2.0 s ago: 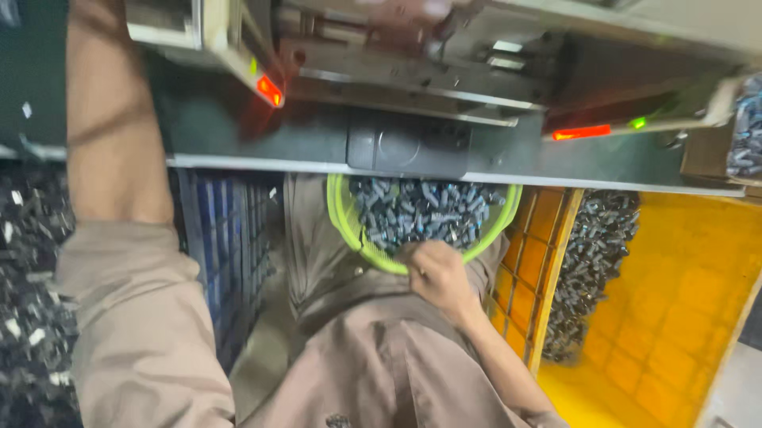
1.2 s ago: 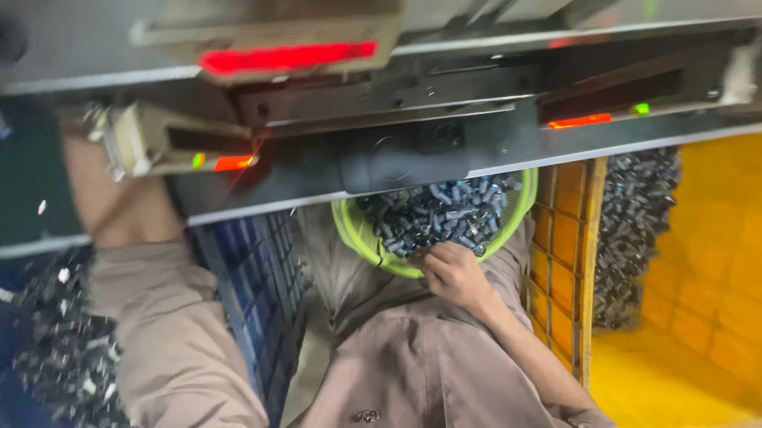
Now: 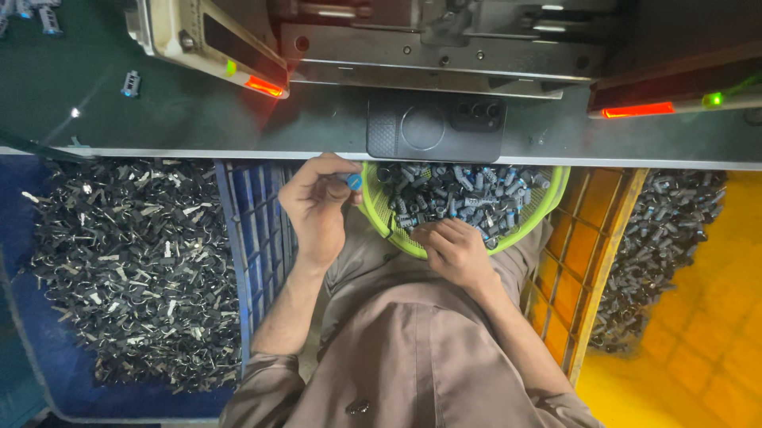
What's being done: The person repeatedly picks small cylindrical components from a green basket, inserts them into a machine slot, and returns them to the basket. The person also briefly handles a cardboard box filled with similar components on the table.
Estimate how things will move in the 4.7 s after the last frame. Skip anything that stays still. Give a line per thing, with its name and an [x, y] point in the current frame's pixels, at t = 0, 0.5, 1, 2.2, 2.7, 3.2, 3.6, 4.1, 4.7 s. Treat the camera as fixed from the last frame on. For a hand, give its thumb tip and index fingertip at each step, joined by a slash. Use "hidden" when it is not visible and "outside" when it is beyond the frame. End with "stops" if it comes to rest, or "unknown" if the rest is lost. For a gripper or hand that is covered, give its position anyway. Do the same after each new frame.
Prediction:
small grey cylindrical component with blue cap: [352, 182] [385, 187] hidden hidden hidden hidden hidden hidden hidden
small grey cylindrical component with blue cap: hidden hidden hidden [445, 231] [453, 217] [435, 233] [416, 250] [416, 255] [426, 257]
small grey cylindrical component with blue cap: hidden hidden hidden hidden hidden hidden [380, 191] [394, 209] [399, 211]
left hand: [345, 177]/[349, 173] [367, 183]/[361, 173] [368, 102]/[370, 100] [436, 234]/[433, 223] [410, 259]/[404, 245] [377, 239]/[377, 249] [412, 256]/[390, 232] [421, 269]/[407, 243] [417, 280]/[415, 243]
right hand: [431, 244]/[419, 237] [430, 240]/[423, 236] [435, 238]/[428, 236] [450, 238]/[456, 225] [454, 215]/[465, 204] unknown

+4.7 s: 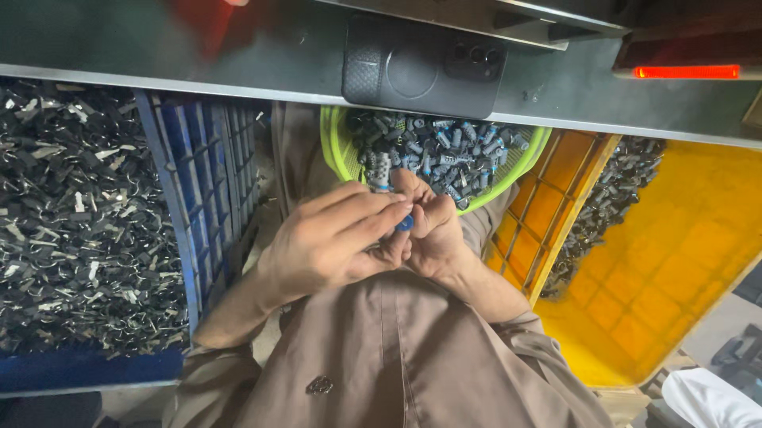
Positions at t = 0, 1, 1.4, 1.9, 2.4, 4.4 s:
small grey cylindrical component with blue cap: [405, 221] [410, 158] hidden hidden hidden hidden
small grey cylindrical component with blue cap: [380, 170] [361, 129] [369, 142] [377, 156] [384, 167] hidden
left hand: [396, 246]/[399, 208] [389, 194]/[381, 162] [356, 185]/[347, 155] [373, 191]/[363, 158] [379, 197]/[372, 167] [388, 160]/[402, 147]
right hand: [414, 212]/[409, 201] [414, 161]/[438, 141] outside [485, 56]/[488, 64] [382, 183]/[382, 153] [493, 84]/[491, 78]

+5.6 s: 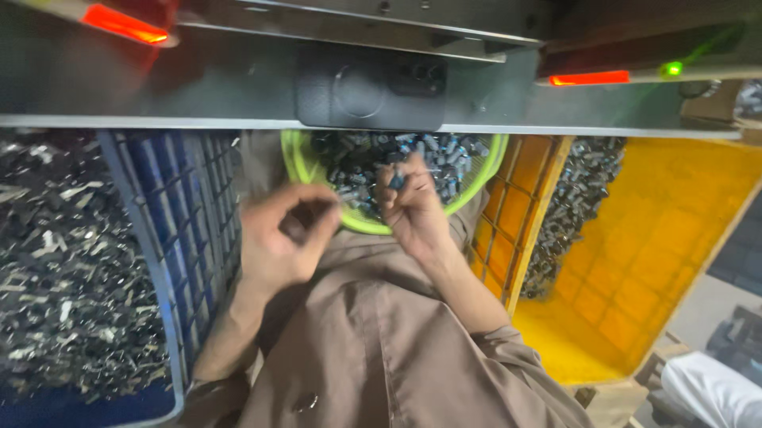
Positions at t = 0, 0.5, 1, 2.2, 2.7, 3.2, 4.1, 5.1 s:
left hand: [325, 225]/[319, 213] [360, 209]/[356, 196] [374, 165]/[384, 149] [355, 230]/[361, 214] [330, 209]/[326, 193] [396, 197]/[390, 177] [378, 206]/[381, 194] [279, 222]/[303, 224]

